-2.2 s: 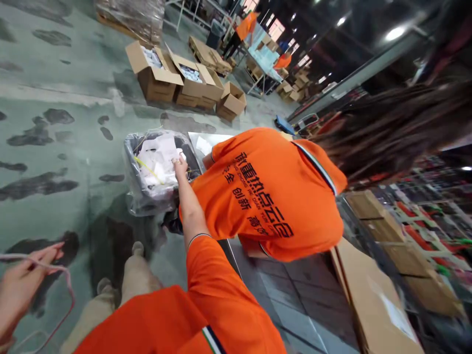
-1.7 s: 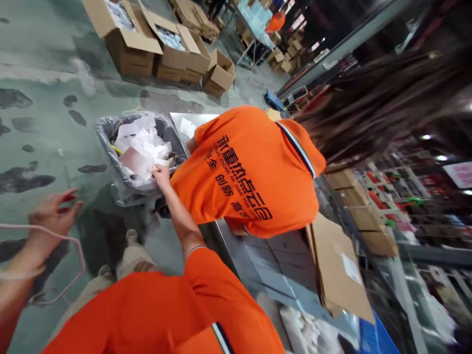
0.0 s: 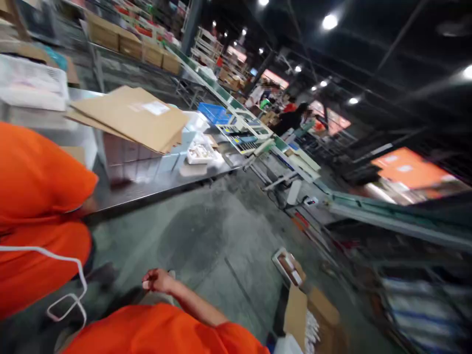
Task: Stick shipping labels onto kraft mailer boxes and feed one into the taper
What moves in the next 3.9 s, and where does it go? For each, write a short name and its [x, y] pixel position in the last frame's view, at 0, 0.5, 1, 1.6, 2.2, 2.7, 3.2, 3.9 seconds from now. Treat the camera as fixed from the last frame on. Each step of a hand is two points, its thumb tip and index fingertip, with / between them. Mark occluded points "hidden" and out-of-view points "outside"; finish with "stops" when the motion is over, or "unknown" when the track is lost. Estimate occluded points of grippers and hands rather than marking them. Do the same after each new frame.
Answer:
small white bottle: [146, 285] [217, 209] [232, 158] [209, 129] hidden hidden hidden hidden
kraft mailer box: hidden [209, 141] [209, 141] [209, 143] [213, 146] [235, 149] [230, 149] hidden
right hand: [144, 290]/[144, 289] [216, 209]/[215, 207] [231, 156]/[229, 156] [211, 129]/[208, 129] unknown

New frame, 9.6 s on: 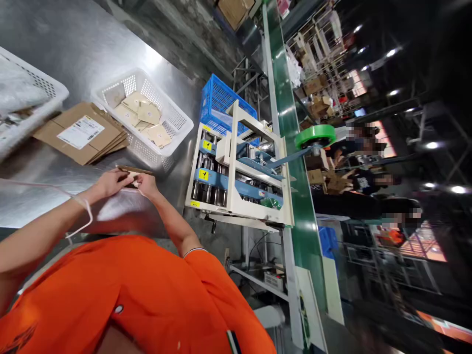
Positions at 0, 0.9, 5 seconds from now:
kraft mailer box: [134, 174] [149, 178] [200, 150]
black taper crank handle: [274, 225] [274, 225] [287, 222]
left hand: [131, 181]/[128, 180] [143, 191]/[147, 163] [205, 155]/[197, 137]

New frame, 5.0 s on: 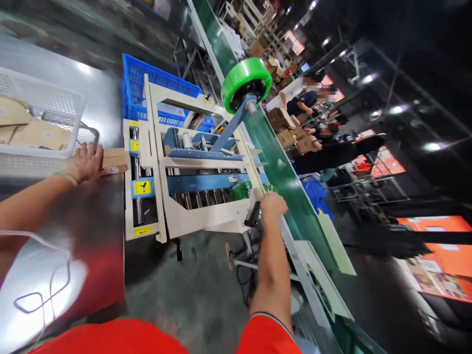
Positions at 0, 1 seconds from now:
kraft mailer box: [109, 161] [123, 164]
left hand: [116, 166]/[98, 144] [122, 169]/[114, 148]
right hand: [266, 205]/[266, 209] [278, 222]/[275, 226]

